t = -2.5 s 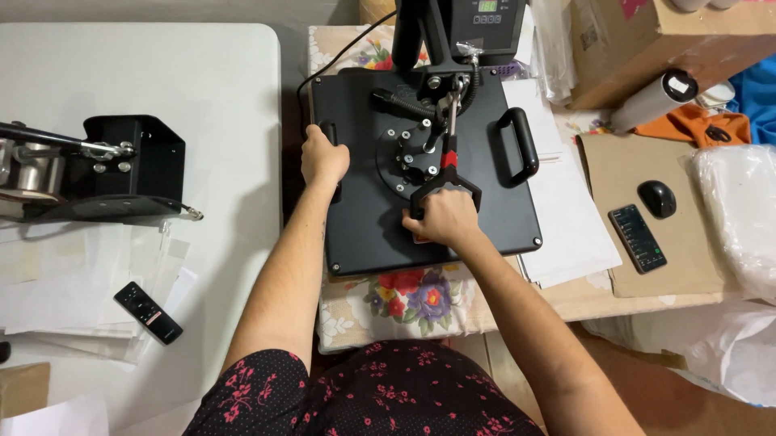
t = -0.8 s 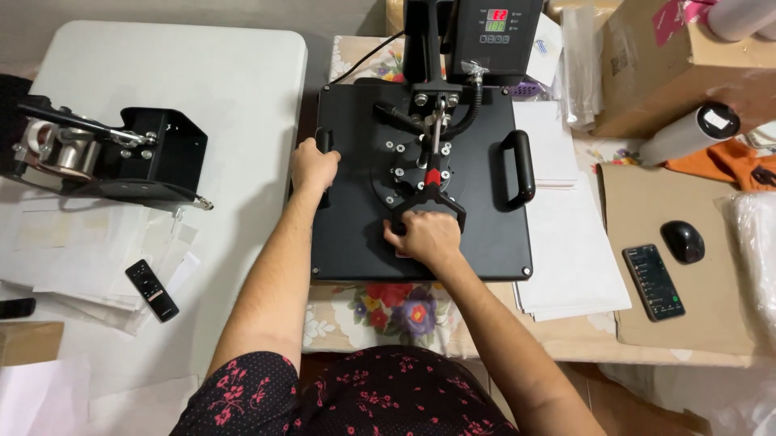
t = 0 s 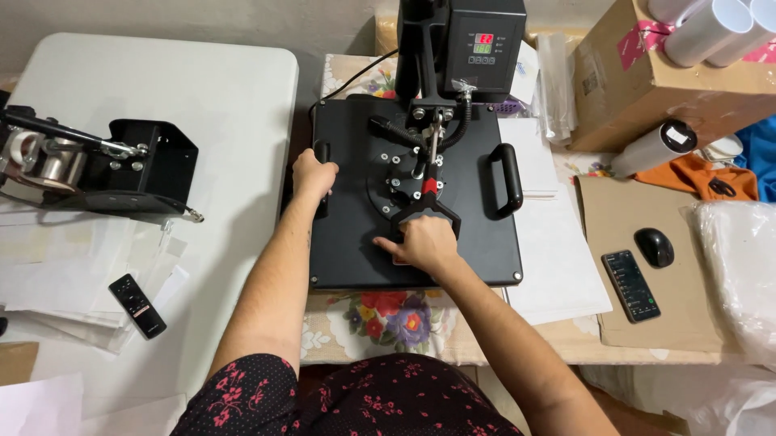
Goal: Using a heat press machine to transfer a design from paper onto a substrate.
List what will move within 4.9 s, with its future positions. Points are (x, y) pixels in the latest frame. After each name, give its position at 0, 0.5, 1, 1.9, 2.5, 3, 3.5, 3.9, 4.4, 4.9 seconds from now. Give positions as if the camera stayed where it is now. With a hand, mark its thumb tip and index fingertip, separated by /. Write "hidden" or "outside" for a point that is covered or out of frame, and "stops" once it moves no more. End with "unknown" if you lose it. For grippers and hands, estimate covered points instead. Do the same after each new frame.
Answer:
black swing-away heat press: (415, 179) (414, 183) (411, 183) (416, 183) (415, 184) (414, 178) (416, 180) (412, 177) (392, 179) (303, 118)
left hand: (330, 172)/(322, 165) (331, 173)/(328, 167) (326, 172)/(319, 164) (325, 174)/(319, 164) (327, 173)/(317, 162) (326, 160)/(318, 161) (325, 156)/(318, 154) (321, 154)/(307, 128) (224, 174)/(214, 171) (180, 283)/(178, 285)
right hand: (378, 244)/(409, 245) (392, 248)/(405, 242) (380, 248)/(409, 241) (396, 267)/(429, 274) (423, 229)/(461, 229) unknown

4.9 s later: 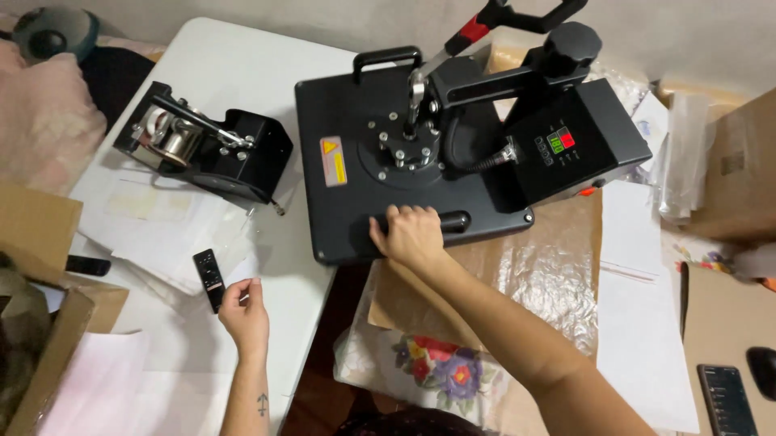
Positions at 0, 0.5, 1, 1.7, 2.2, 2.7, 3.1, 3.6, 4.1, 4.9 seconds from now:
black swing-away heat press: (406, 148) (402, 95) (386, 157) stops
brown Teflon sheet: (521, 272) (521, 272) (521, 272) (504, 266) (496, 279) outside outside (408, 368) stops
white paper sheet: hidden hidden hidden hidden hidden (489, 246) (489, 246) (489, 246) (454, 242) (342, 297)
left hand: (255, 279)/(253, 280) (238, 302)/(243, 304) (373, 232)/(371, 234) (397, 212)/(388, 212) (395, 226)/(389, 227) outside (361, 359)/(354, 356) (363, 275)/(364, 276) (374, 241)/(376, 247) (255, 362)/(256, 363)
right hand: (375, 224)/(395, 224) (331, 143)/(348, 145) (530, 259)/(538, 253) (594, 261)/(596, 266) (608, 288)/(609, 290) outside (592, 407)/(590, 408) (636, 333)/(602, 327) (551, 260)/(524, 271) (436, 338)/(429, 343)

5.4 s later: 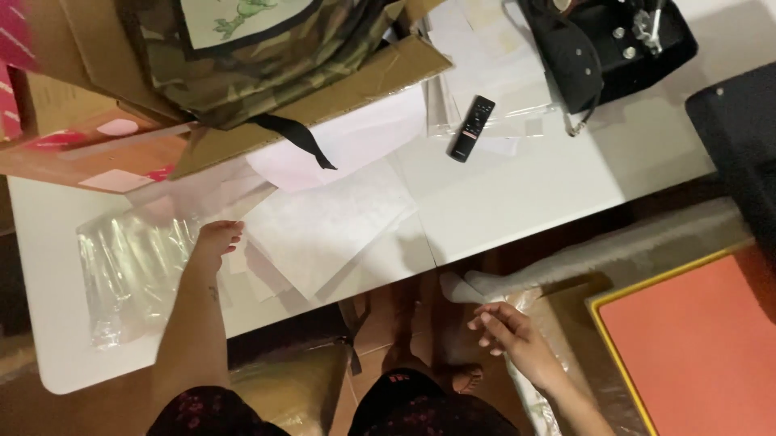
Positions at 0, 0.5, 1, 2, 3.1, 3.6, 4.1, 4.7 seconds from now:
brown Teflon sheet: (570, 345) (570, 345) (570, 345) (570, 345) (570, 345) (570, 345) (570, 345) (561, 390)
white paper sheet: outside outside outside outside outside (759, 376) outside outside
left hand: (245, 225)/(241, 228) (312, 229)/(307, 214) outside outside outside/(663, 427) (644, 316)/(662, 302) (676, 323)/(694, 301) (482, 326)/(519, 315)
right hand: (486, 318)/(478, 316) (511, 366)/(507, 361) outside outside outside outside outside outside

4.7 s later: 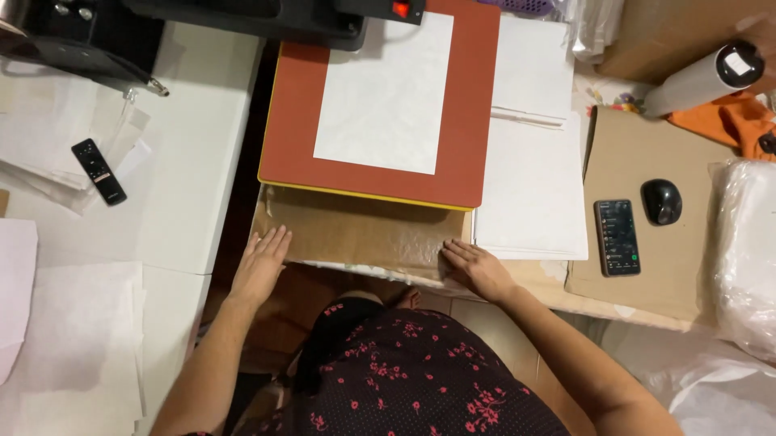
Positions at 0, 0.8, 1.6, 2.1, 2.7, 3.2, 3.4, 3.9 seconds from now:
black swing-away heat press: (273, 17) (273, 17) (273, 17) (273, 17) (273, 17) outside outside (285, 10)
brown Teflon sheet: (364, 234) (355, 176) (363, 108) (367, 85) (322, 57) stops
left hand: (282, 266)/(289, 231) (232, 184)/(253, 187) (252, 178)/(254, 176) (259, 154)/(256, 157) (255, 169)/(254, 171) (169, 229)/(172, 226) (137, 218)/(142, 216) (110, 35)/(110, 31)
right hand: (449, 272)/(443, 250) (479, 125)/(479, 126) (493, 26)/(497, 28) (501, 7)/outside (344, 38)/(338, 27) outside outside (287, 101)/(314, 88)

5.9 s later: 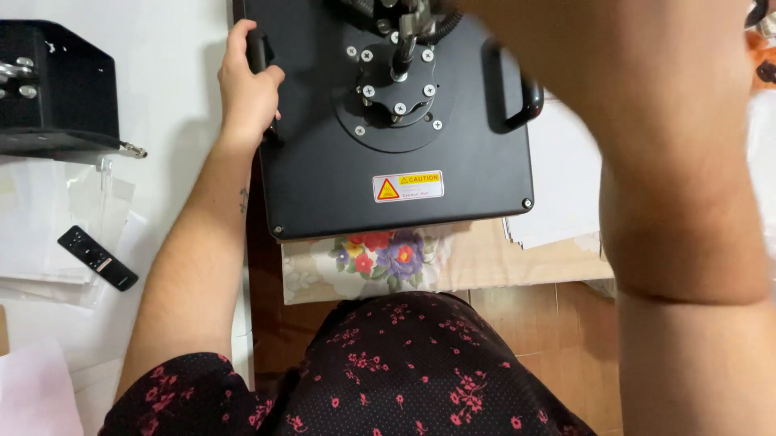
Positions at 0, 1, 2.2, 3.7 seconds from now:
left hand: (272, 76)/(260, 27) (277, 78)/(261, 33) (287, 77)/(254, 43) (278, 65)/(261, 74)
right hand: outside/(513, 49) (388, 234)/(410, 219) (357, 173)/(390, 164) (360, 176)/(390, 169)

